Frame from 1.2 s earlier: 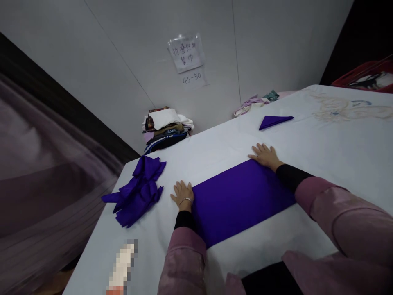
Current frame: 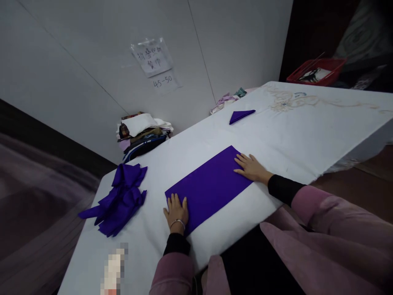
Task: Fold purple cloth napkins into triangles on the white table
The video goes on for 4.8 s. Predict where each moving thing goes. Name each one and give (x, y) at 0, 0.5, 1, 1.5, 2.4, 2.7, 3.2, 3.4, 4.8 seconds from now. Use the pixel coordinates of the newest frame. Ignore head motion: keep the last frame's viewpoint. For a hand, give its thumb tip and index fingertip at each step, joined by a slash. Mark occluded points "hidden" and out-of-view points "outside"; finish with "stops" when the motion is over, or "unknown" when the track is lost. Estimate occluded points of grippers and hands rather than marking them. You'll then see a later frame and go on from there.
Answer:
left hand: (184, 200)/(176, 195) (172, 204)/(165, 200) (198, 179)/(192, 173) (177, 185)/(168, 184) (188, 192)/(181, 188) (164, 212)/(160, 210) (181, 224)/(178, 228) (181, 224)/(180, 228) (176, 222)/(174, 220)
right hand: (234, 171)/(233, 159) (241, 163)/(241, 151) (199, 177)/(199, 166) (228, 152)/(230, 143) (219, 169)/(218, 159) (238, 155)/(238, 148) (241, 182)/(236, 175) (241, 184)/(236, 176) (206, 207)/(199, 195)

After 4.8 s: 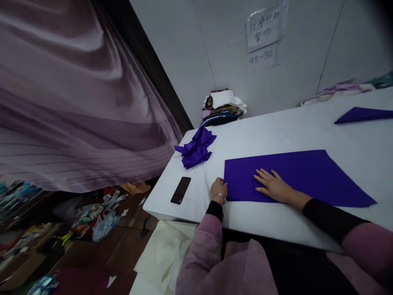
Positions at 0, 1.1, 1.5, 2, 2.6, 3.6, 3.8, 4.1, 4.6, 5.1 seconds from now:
purple cloth napkin: (289, 177) (289, 177) (289, 177) (289, 177) (289, 177) (279, 175) stops
left hand: (225, 184)/(224, 181) (252, 173)/(247, 166) (254, 165)/(246, 157) (252, 165)/(244, 157) (255, 166)/(245, 156) (225, 187)/(223, 189) (227, 187)/(222, 188) (226, 186)/(224, 190) (225, 187)/(224, 190) (269, 189)/(270, 189)
right hand: (257, 188)/(253, 177) (256, 190)/(251, 177) (255, 188)/(251, 176) (260, 165)/(261, 155) (289, 178)/(289, 162) (359, 193)/(367, 197) (358, 187)/(369, 194) (363, 190)/(373, 195) (360, 186)/(372, 194) (365, 186)/(369, 186)

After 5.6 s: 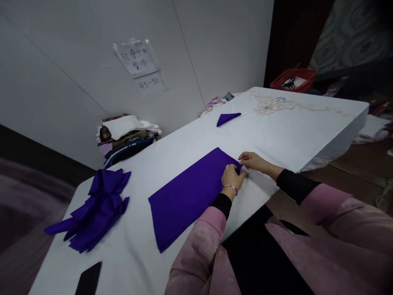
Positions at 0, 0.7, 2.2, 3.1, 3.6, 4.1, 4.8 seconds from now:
purple cloth napkin: (194, 194) (196, 191) (202, 188) (170, 205) (173, 209) (178, 208) (177, 209)
left hand: (243, 173)/(237, 168) (241, 170)/(243, 170) (199, 231)/(194, 216) (146, 218)/(164, 212) (166, 220)/(164, 216) (164, 226)/(157, 219) (213, 216)/(204, 198)

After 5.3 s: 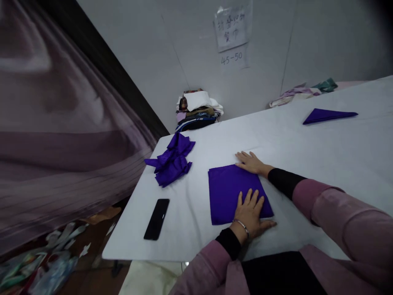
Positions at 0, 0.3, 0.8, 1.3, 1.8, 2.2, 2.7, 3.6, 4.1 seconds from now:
left hand: (277, 223)/(265, 197) (221, 177)/(220, 170) (214, 168)/(214, 170) (213, 172)/(210, 168) (208, 174)/(208, 168) (217, 173)/(217, 166) (229, 176)/(220, 167) unknown
right hand: (236, 165)/(235, 155) (246, 174)/(241, 164) (261, 208)/(253, 192) (268, 205)/(262, 188) (268, 205)/(263, 189) (252, 187)/(248, 172) (234, 180)/(238, 164) (243, 165)/(242, 163) (244, 166)/(246, 165)

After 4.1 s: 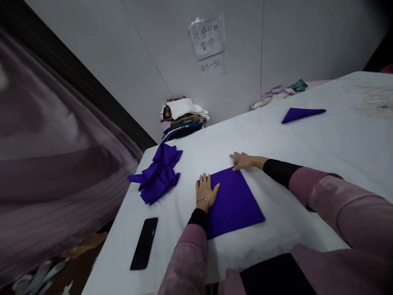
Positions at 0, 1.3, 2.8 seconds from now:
right hand: (234, 171)/(235, 169) (229, 184)/(231, 169) (255, 210)/(248, 193)

